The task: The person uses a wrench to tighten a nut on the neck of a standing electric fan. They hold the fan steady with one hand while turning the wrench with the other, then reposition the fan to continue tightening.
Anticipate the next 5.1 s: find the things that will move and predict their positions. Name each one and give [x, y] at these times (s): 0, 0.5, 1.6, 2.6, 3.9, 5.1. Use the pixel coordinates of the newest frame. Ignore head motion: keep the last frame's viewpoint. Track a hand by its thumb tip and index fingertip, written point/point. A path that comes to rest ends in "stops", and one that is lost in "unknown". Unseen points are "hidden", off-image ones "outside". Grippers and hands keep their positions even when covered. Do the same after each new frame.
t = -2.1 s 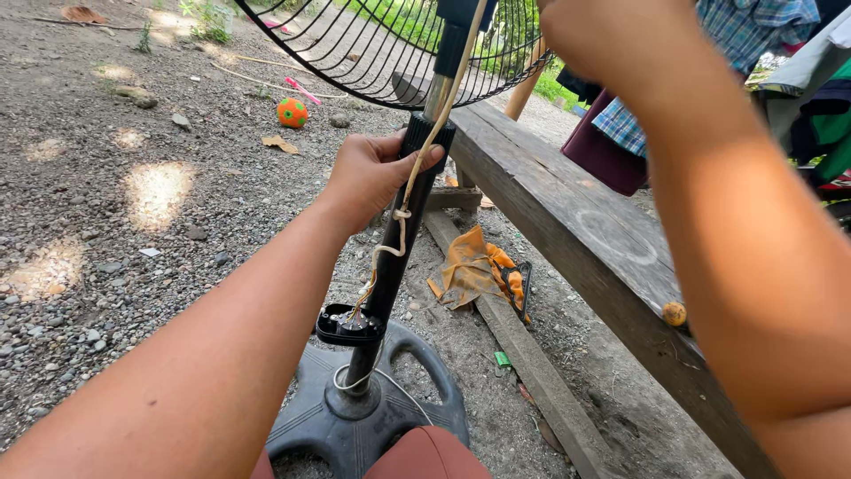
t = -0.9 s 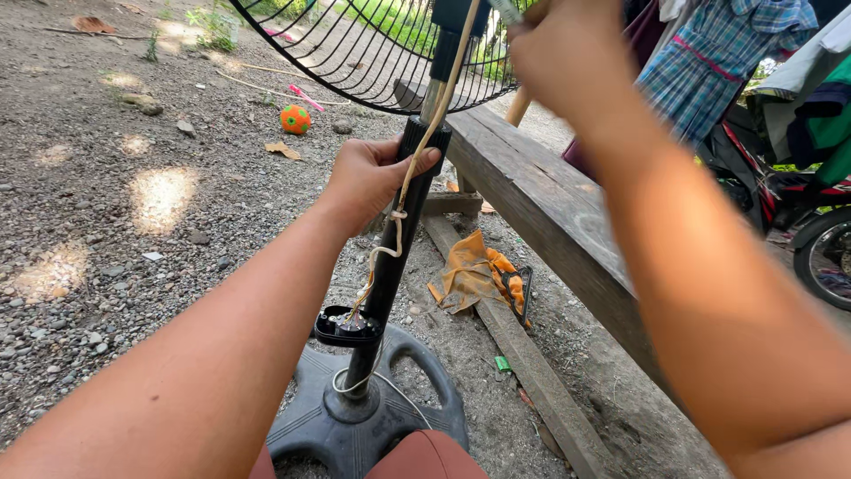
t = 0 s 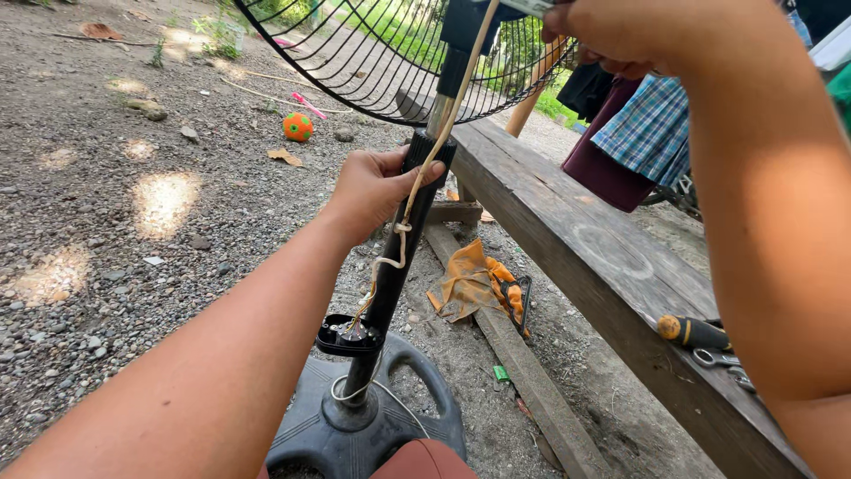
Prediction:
silver open-end wrench: [528, 5] [463, 39] [467, 38] [473, 34] hidden hidden
right hand: [556, 19]/[565, 37] [444, 78]/[448, 83] [459, 68]/[458, 86] [456, 71]/[454, 77] [604, 38]/[584, 35] [573, 40]/[564, 27]

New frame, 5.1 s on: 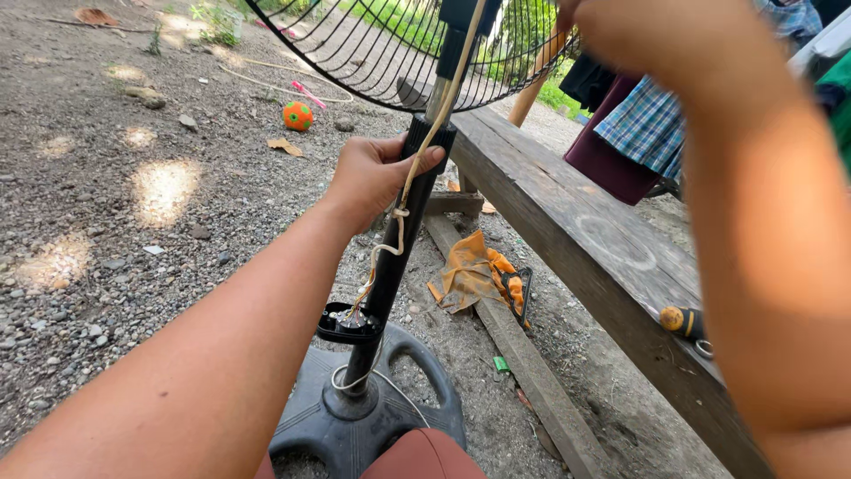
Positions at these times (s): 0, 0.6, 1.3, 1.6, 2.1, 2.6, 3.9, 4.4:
silver open-end wrench: hidden [521, 16] [468, 36] [522, 22] outside [494, 28] [464, 39] hidden
right hand: [575, 26]/[566, 13] [547, 51]/[542, 63] [458, 69]/[446, 82] [551, 58]/[544, 78] outside/[587, 26] [494, 39]/[499, 44] [459, 54]/[447, 74] [580, 0]/[579, 35]

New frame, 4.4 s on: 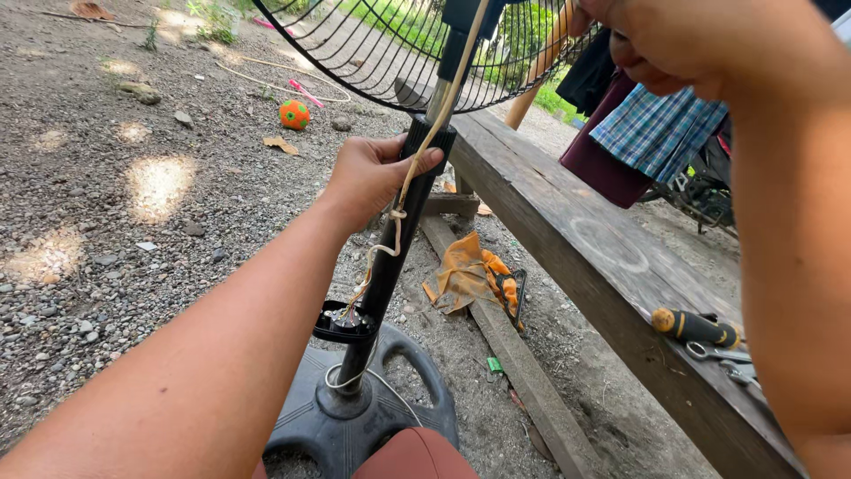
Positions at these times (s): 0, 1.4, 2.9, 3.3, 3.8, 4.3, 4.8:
black standing electric fan: [403, 224] [407, 221] [407, 219] [404, 221] [402, 221] [408, 228] [421, 215]
silver open-end wrench: hidden outside [483, 22] [530, 16] outside [584, 15] [591, 12]
left hand: [437, 157]/[433, 155] [439, 157]/[437, 155] [439, 152]/[438, 148] [436, 157]/[434, 157] [435, 157]/[432, 156] [451, 28]/[431, 42] outside
right hand: [586, 1]/[583, 36] [565, 17]/[564, 53] [481, 67]/[472, 85] [562, 54]/[552, 68] outside/[581, 19] [622, 32]/[613, 70] [626, 39]/[609, 82]

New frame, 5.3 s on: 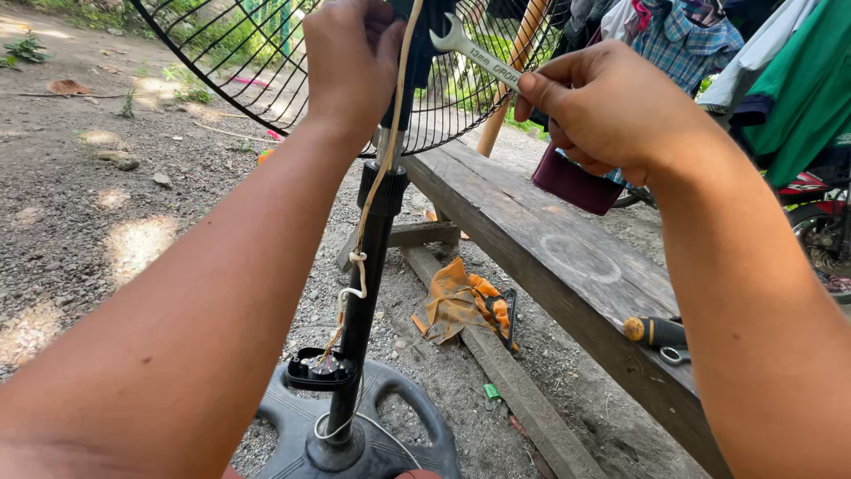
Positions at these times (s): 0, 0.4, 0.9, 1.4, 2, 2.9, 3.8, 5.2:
silver open-end wrench: [489, 63] [472, 73] [450, 42] [444, 47] [436, 65] [451, 56] [418, 69] [437, 50]
left hand: [402, 24]/[391, 19] [391, 42]/[395, 8] [407, 191]/[389, 191] [405, 201]/[397, 193] [402, 200]/[399, 195] [400, 200]/[398, 189] [390, 203]/[392, 181] [390, 201]/[393, 183]
right hand: [521, 83]/[520, 122] [501, 87]/[506, 122] [493, 43]/[503, 75] [483, 57]/[493, 69] [462, 88]/[472, 116] [490, 72]/[498, 102] [429, 99]/[430, 122] [464, 63]/[475, 92]

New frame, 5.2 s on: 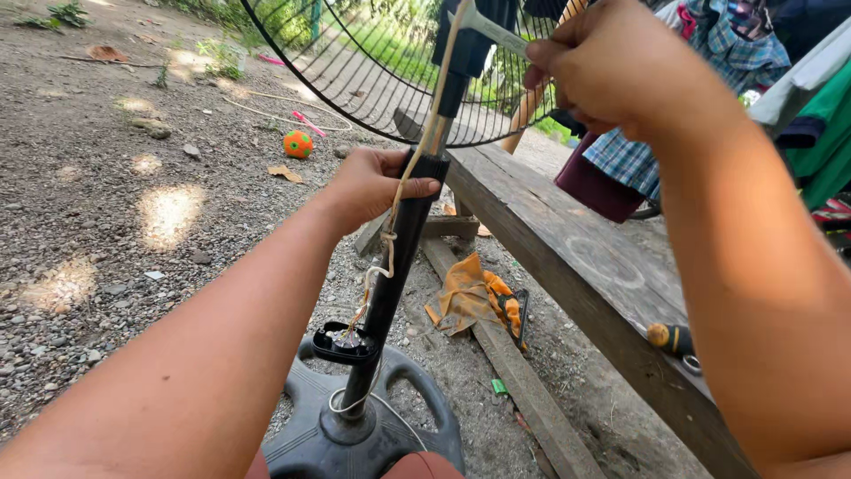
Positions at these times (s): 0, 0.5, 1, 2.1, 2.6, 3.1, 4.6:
silver open-end wrench: [503, 37] [462, 70] [504, 67] [473, 74] [499, 26] [471, 69] [508, 50]
right hand: [529, 52]/[534, 83] [457, 110]/[450, 133] [528, 90]/[523, 125] [477, 102]/[472, 127] [519, 34]/[528, 73] [473, 92]/[467, 115] [531, 83]/[526, 84]

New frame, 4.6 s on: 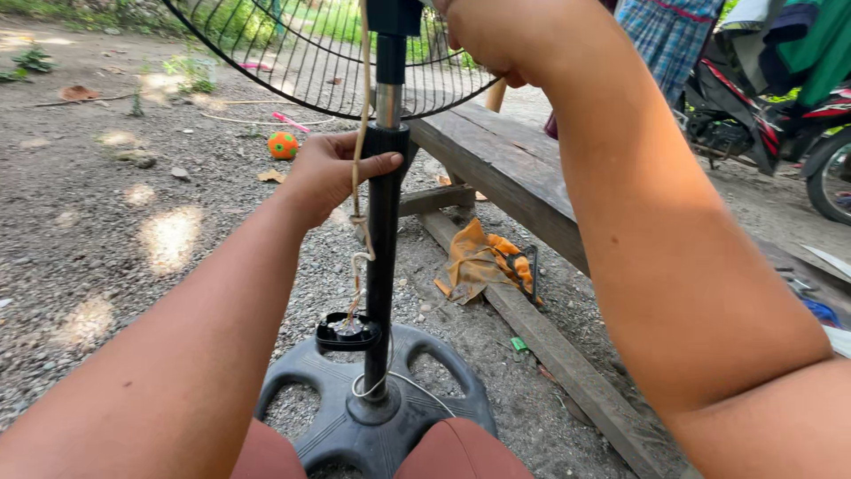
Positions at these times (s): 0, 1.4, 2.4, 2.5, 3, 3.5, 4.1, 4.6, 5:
silver open-end wrench: [429, 4] hidden [416, 32] [423, 22] [408, 40] [393, 59] hidden hidden hidden
right hand: [461, 34]/[458, 36] [475, 7]/[500, 38] [435, 52]/[435, 60] [437, 34]/[448, 32] [452, 37]/[453, 37] [407, 86]/[401, 61] outside/[480, 49] [442, 17]/[480, 73] unknown

